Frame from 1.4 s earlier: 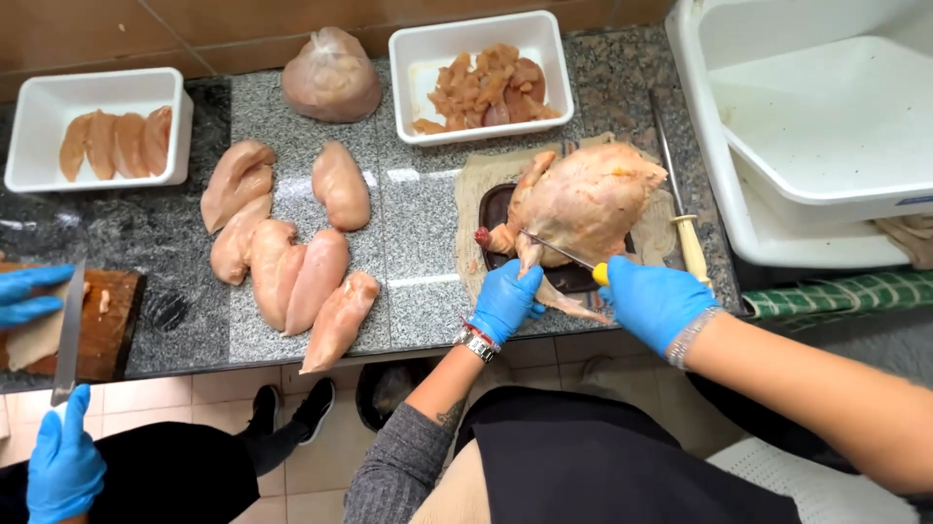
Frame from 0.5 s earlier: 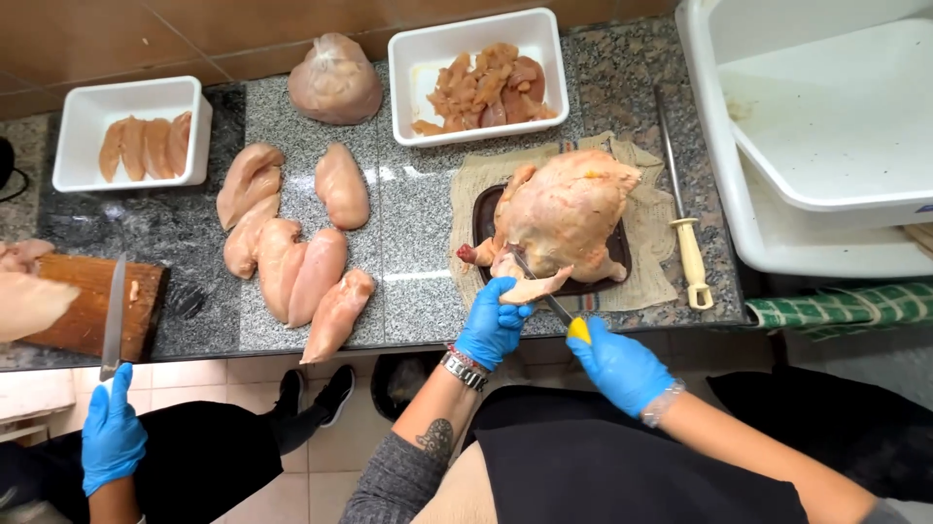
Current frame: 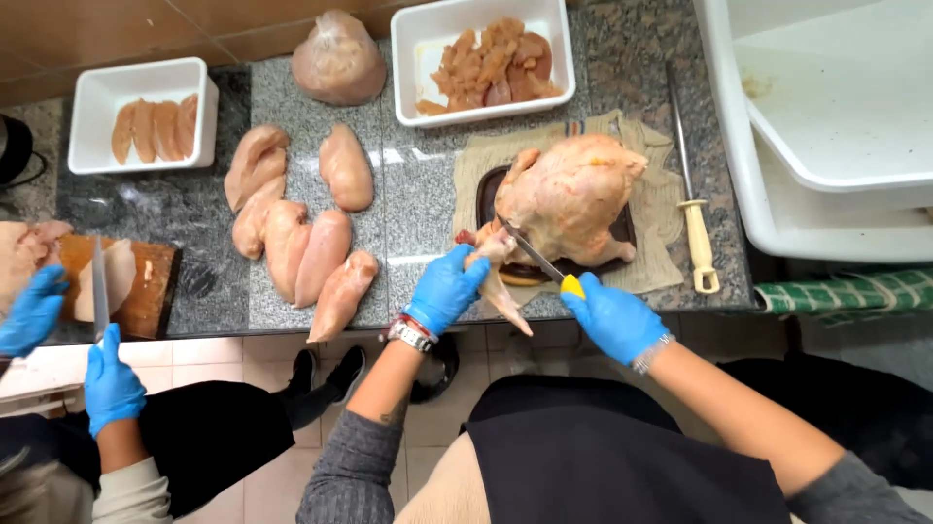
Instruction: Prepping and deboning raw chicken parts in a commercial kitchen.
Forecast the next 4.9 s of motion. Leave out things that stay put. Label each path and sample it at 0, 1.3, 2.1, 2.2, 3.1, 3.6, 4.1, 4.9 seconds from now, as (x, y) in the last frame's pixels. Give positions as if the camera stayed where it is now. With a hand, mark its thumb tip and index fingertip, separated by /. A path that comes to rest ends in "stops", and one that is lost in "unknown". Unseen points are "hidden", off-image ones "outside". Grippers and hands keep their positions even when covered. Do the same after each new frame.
yellow-handled knife: (557, 274) (607, 236) (598, 189) (606, 178) (696, 129) (667, 138) (700, 109) (573, 240)
whole raw chicken carcass: (571, 198) (588, 199) (588, 199) (588, 199) (588, 199) (600, 195) (612, 180) (603, 176)
raw chicken wing: (494, 274) (511, 244) (514, 229) (515, 229) (450, 226) (437, 192) stops
left hand: (485, 266)/(479, 263) (500, 272)/(497, 281) (513, 271)/(508, 237) (502, 260)/(505, 231) (438, 217)/(436, 220) (563, 163)/(548, 160) (534, 245)/(524, 222) (548, 243)/(536, 223)
right hand: (565, 302)/(584, 292) (583, 262)/(578, 255) (556, 246)/(560, 230) (574, 220)/(566, 214) (663, 169)/(690, 150) (635, 185)/(658, 149) (666, 169)/(680, 134) (567, 272)/(588, 260)

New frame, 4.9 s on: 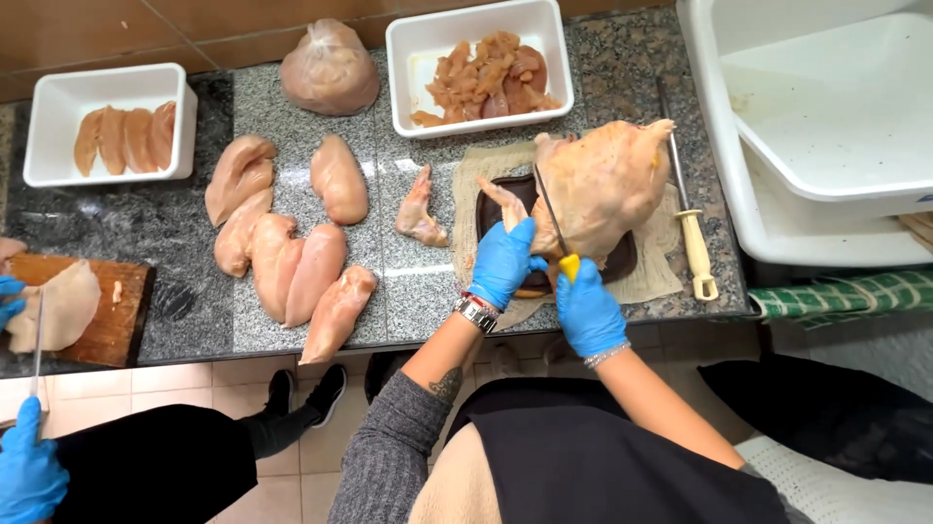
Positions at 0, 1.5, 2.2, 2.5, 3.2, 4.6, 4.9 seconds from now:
yellow-handled knife: (563, 247) (581, 295) (662, 183) (650, 156) (664, 185) stops
whole raw chicken carcass: (601, 189) (581, 187) stops
raw chicken wing: (417, 211) (417, 211) (417, 211) (417, 211) (420, 218) outside outside
raw chicken wing: (507, 207) (491, 186) (475, 194) (486, 223) (372, 303) outside outside
left hand: (542, 253)/(531, 233) (504, 210)/(498, 204) (459, 207)/(463, 203) (460, 239)/(462, 243) (351, 300)/(331, 302) outside outside
right hand: (564, 282)/(583, 269) (558, 265)/(558, 290) (657, 215)/(678, 206) (646, 198)/(660, 183) (427, 231)/(447, 210) outside outside

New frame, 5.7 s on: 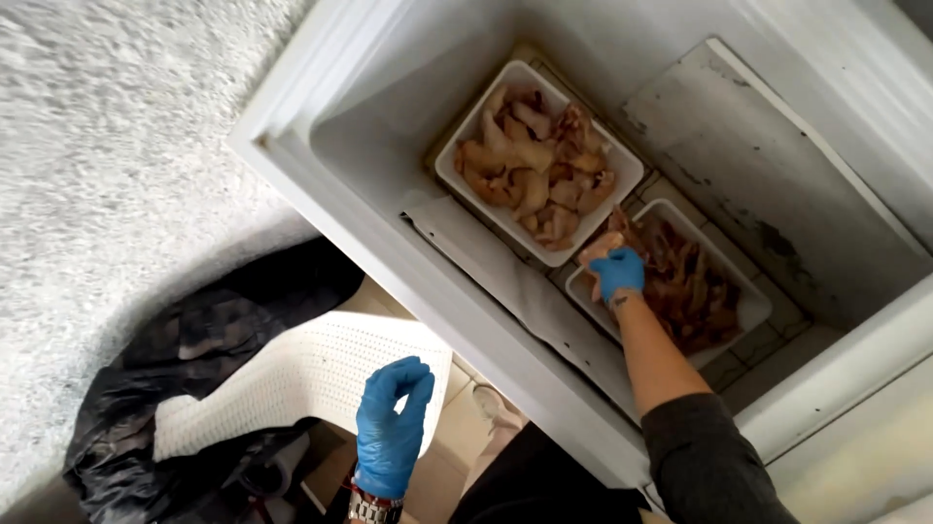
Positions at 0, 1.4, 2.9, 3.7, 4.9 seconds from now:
left hand: (430, 386)/(423, 373) outside outside outside outside
right hand: (596, 260)/(611, 263) outside outside outside outside

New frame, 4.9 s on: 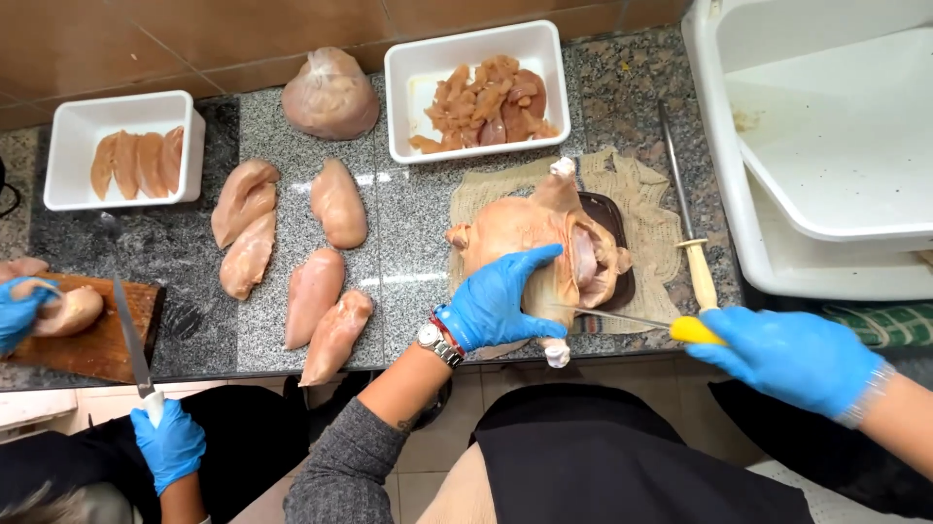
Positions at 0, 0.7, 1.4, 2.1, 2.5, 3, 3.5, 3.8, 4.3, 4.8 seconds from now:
yellow-handled knife: (668, 327) (707, 274) (563, 224) (551, 234) (708, 239) (650, 253) stops
whole raw chicken carcass: (536, 255) (528, 257) (528, 258) (526, 271) (539, 259) (520, 271) (520, 288) (559, 295) (570, 280) (566, 261)
left hand: (559, 335)/(553, 252) (517, 213)/(535, 204) (523, 251)/(576, 181) (507, 283)/(568, 177) (562, 351)/(564, 287) (481, 296)/(487, 295) (488, 306)/(459, 284) (533, 267)/(512, 261) (539, 230)/(519, 239) (497, 262)/(504, 241)
right hand: (696, 358)/(698, 322) (737, 312)/(752, 285) (582, 241)/(598, 231) (559, 246)/(577, 249) (715, 267)/(714, 280) (636, 257)/(659, 240) (526, 365)/(525, 257) (541, 311)/(539, 262) (614, 268)/(599, 259) (624, 261)/(612, 256)

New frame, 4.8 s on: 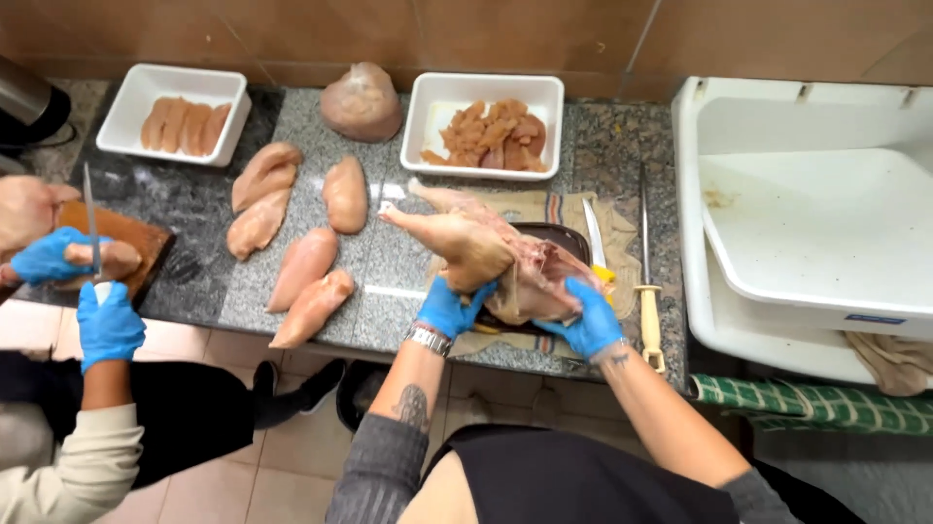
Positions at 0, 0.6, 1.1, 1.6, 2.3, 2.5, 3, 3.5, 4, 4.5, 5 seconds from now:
yellow-handled knife: (599, 259) (624, 281) (568, 301) (548, 297) (664, 287) (561, 321) (549, 194) (624, 270) (577, 284) (625, 259) (523, 337)
whole raw chicken carcass: (525, 277) (533, 284) (539, 284) (517, 294) (541, 268) (541, 268) (562, 209) (557, 200) stops
pair of chicken leg quarters: (459, 237) (475, 218) (545, 203) (517, 240) (441, 200) (422, 224) (473, 295) (511, 292) (519, 283) (500, 288) (511, 284)
left hand: (467, 269)/(479, 253) (459, 263)/(473, 248) (494, 222)/(507, 228) (481, 262)/(491, 272) (418, 264)/(435, 262) (386, 275)/(409, 272) (453, 333)/(461, 332) (522, 293)/(502, 267) (529, 275)/(531, 272) (495, 266)/(486, 263) (524, 282)/(519, 269)
right hand: (577, 287)/(570, 282) (619, 314)/(642, 309) (568, 326)/(591, 303) (549, 306)/(568, 287) (646, 325)/(684, 310) (567, 355)/(590, 328) (529, 223)/(537, 222) (632, 289)/(646, 273) (587, 300)/(619, 298) (622, 282)/(659, 278) (539, 326)/(528, 347)

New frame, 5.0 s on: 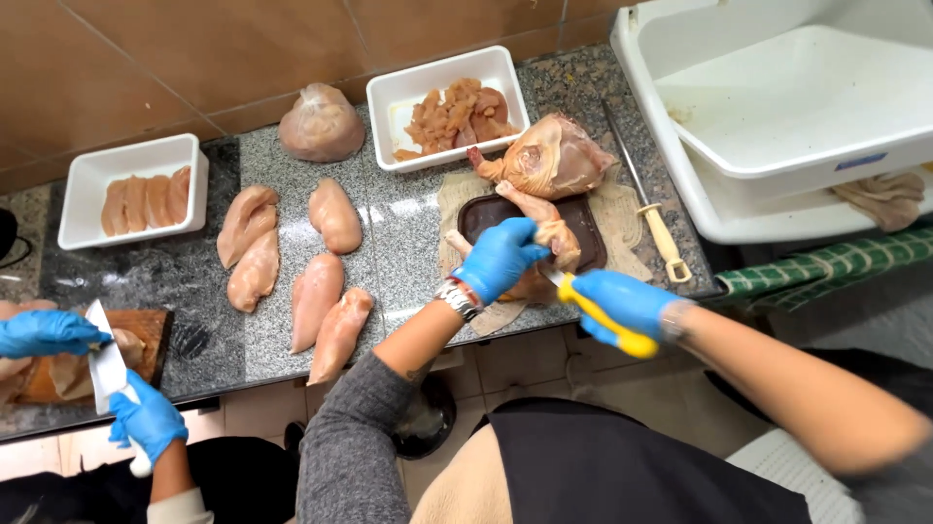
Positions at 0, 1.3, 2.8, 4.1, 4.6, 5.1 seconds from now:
yellow-handled knife: (573, 295) (616, 385) (593, 287) (546, 287) (718, 325) (891, 349)
pair of chicken leg quarters: (534, 255) (539, 263) (547, 269) (556, 220) (558, 241) (705, 271)
left hand: (545, 249)/(536, 239) (395, 429)/(391, 426) (539, 290)/(531, 272) (553, 229)/(537, 209) (570, 235)/(557, 225) (674, 271)/(675, 250)
right hand: (577, 285)/(570, 310) (631, 389)/(618, 405) (604, 312)/(617, 296) (561, 306)/(569, 295) (717, 346)/(744, 347) (862, 378)/(853, 379)

